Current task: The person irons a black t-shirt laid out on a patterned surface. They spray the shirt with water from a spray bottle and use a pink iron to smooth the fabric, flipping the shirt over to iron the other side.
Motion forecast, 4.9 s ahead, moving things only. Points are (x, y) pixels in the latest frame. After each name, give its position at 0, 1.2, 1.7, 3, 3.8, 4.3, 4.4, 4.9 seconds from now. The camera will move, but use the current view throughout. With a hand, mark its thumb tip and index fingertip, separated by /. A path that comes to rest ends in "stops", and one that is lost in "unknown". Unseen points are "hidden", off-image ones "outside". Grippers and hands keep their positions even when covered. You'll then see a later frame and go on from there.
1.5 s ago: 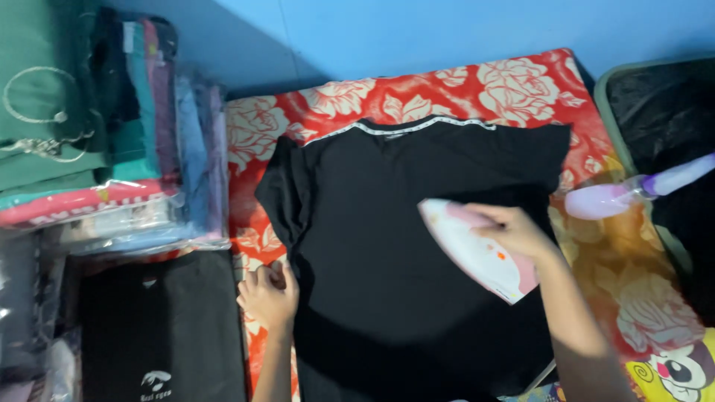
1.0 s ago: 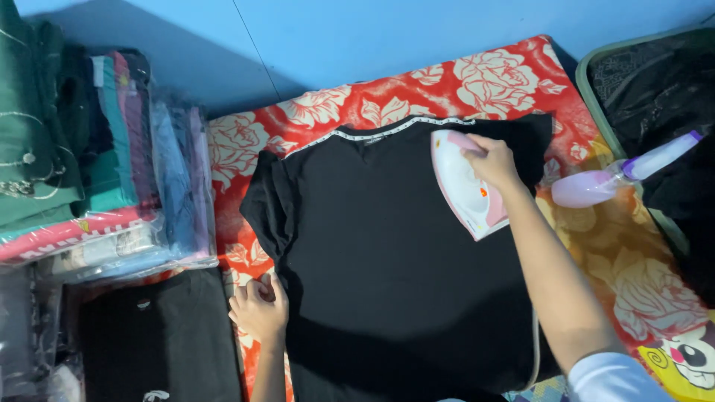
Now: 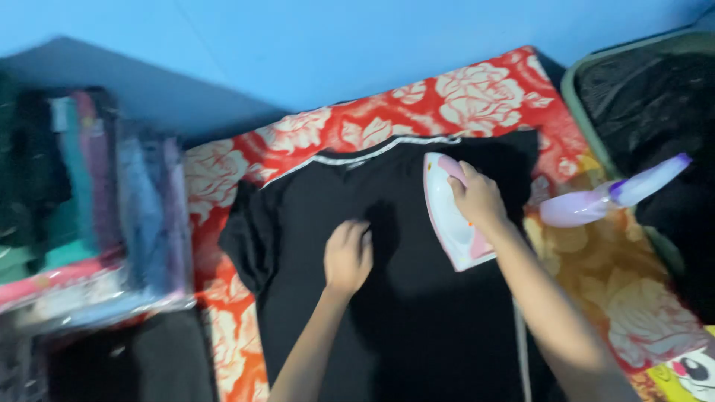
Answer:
pink and white iron: (458, 210) (444, 206) (417, 190) (403, 197) (401, 201) (392, 193) (378, 205) (399, 199)
left hand: (365, 233)/(366, 226) (369, 261)/(341, 237) (367, 257)/(338, 233) (362, 255)/(337, 233) stops
right hand: (452, 179)/(462, 163) (431, 185)/(433, 165) (403, 163)/(408, 144) (387, 169)/(392, 155) (384, 171)/(388, 160) (373, 163)/(379, 147) (360, 174)/(366, 158) (382, 171)/(389, 157)

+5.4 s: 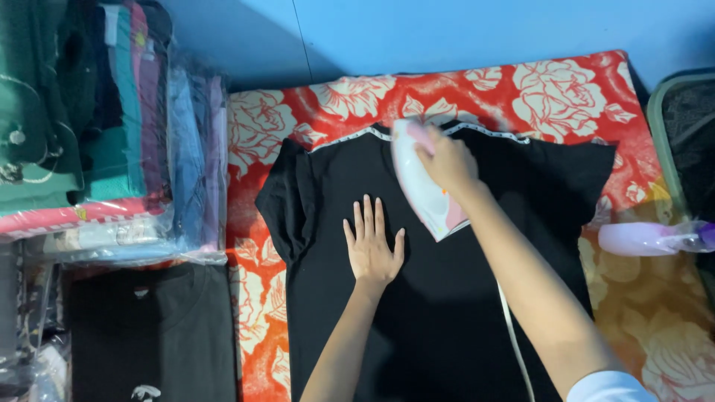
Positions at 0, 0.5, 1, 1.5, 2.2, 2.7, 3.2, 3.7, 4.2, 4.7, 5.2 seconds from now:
pink and white iron: (429, 179) (408, 170) (506, 205) (478, 267) (403, 281) (521, 259) (381, 364) (552, 315) outside (578, 314) (372, 309)
left hand: (403, 230)/(379, 200) (402, 230)/(378, 201) (402, 232)/(378, 202) (395, 230)/(371, 204) (341, 300)/(316, 274) (333, 309)/(307, 286) (275, 360)/(260, 340) (292, 346)/(274, 333) (232, 330)/(236, 316) (345, 325)/(320, 295) (323, 329)/(291, 307)
right hand: (415, 150)/(421, 132) (394, 140)/(400, 120) (504, 172)/(513, 156) (467, 251)/(462, 224) (380, 288)/(368, 255) (524, 235)/(532, 218) (356, 376)/(349, 335) (562, 295)/(573, 280) outside (583, 300)/(599, 279) (344, 320)/(338, 293)

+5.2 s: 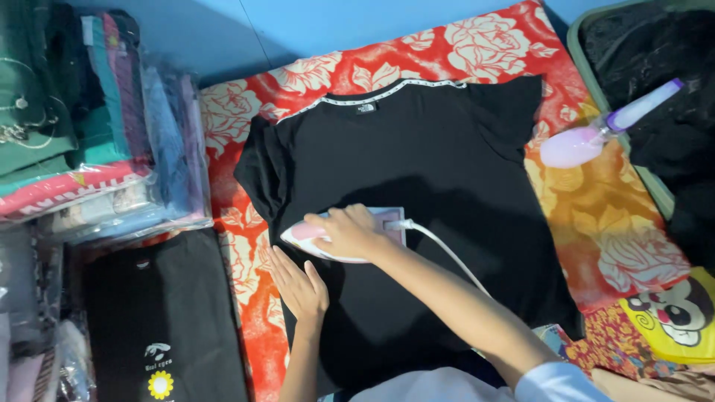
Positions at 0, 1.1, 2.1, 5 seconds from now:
pink and white iron: (346, 234) (349, 279) (639, 203) (639, 203)
black t-shirt with white shoulder trim: (408, 221) (408, 221) (402, 208) (462, 171)
left hand: (308, 262)/(276, 247) (265, 311)/(262, 304) (312, 339)/(306, 357) outside
right hand: (319, 236)/(311, 217) (320, 291)/(309, 272) (547, 287)/(562, 265) unknown

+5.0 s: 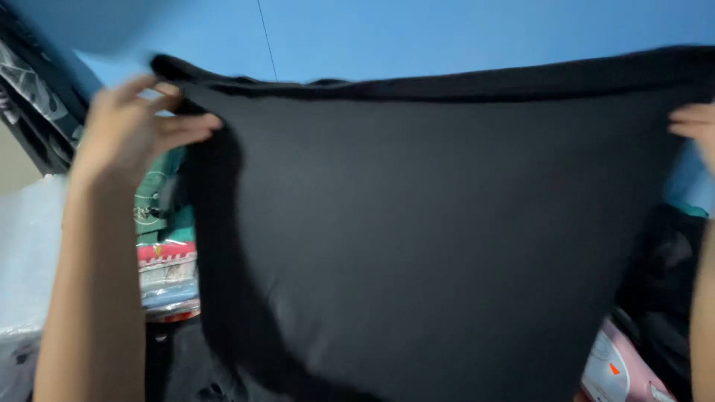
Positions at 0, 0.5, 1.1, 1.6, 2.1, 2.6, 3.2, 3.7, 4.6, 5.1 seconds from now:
black t-shirt with white shoulder trim: (425, 279) (401, 260) (382, 245) (385, 269) (388, 270) (390, 277) (381, 270) (377, 265) (387, 269) (387, 269)
purple spray bottle: (542, 241) (542, 241) (542, 241) (542, 241) (542, 241) (542, 241) (542, 241) (542, 241) (542, 241) (490, 233)

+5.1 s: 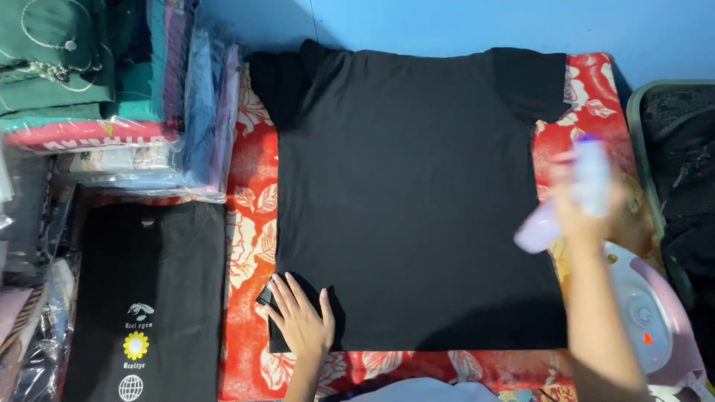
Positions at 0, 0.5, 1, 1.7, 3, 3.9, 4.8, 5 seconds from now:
pink and white iron: (645, 316) (645, 316) (645, 316) (645, 316) (645, 316) (320, 295) (284, 273) (279, 312)
purple spray bottle: (567, 201) (480, 242) outside outside (611, 187) stops
left hand: (324, 291)/(286, 274) (315, 295)/(278, 279) (259, 305)/(240, 292) (237, 313)/(229, 296) (291, 264)/(268, 259) (281, 261)/(273, 261) (257, 287)/(254, 276) (255, 287)/(254, 275)
right hand: (557, 171)/(558, 162) (468, 207)/(480, 190) (492, 381)/(490, 361) outside (621, 240)/(657, 238) (317, 265)/(319, 244) (289, 237)/(294, 221) (286, 279)/(294, 260)

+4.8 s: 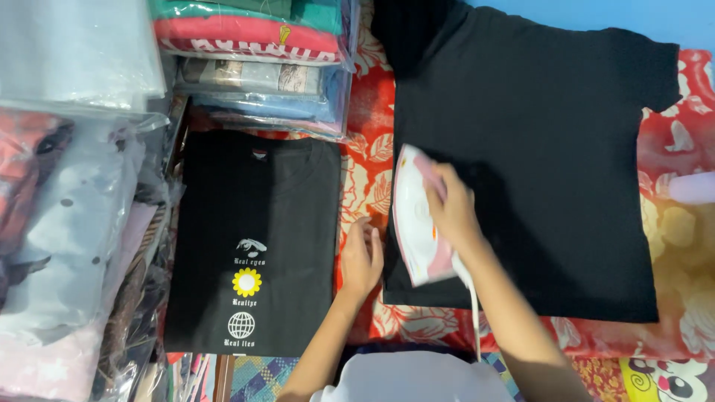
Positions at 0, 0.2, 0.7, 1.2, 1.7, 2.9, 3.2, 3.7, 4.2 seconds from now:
pink and white iron: (426, 217) (426, 253) (428, 202) (420, 135) (484, 240) (472, 263) (486, 260) (482, 254) (538, 235)
left hand: (374, 231)/(371, 220) (374, 231)/(371, 219) (377, 230)/(372, 219) (375, 227)/(376, 219) (380, 228)/(380, 220) (376, 227)/(378, 225) (390, 232)/(383, 235) (377, 229)/(384, 232) (384, 229)/(384, 232)
right hand: (428, 183)/(432, 168) (425, 223)/(431, 206) (426, 164)/(427, 145) (420, 97)/(422, 84) (482, 223)/(474, 193) (447, 261)/(455, 258) (470, 248)/(480, 253) (455, 241)/(467, 250) (531, 208)/(535, 214)

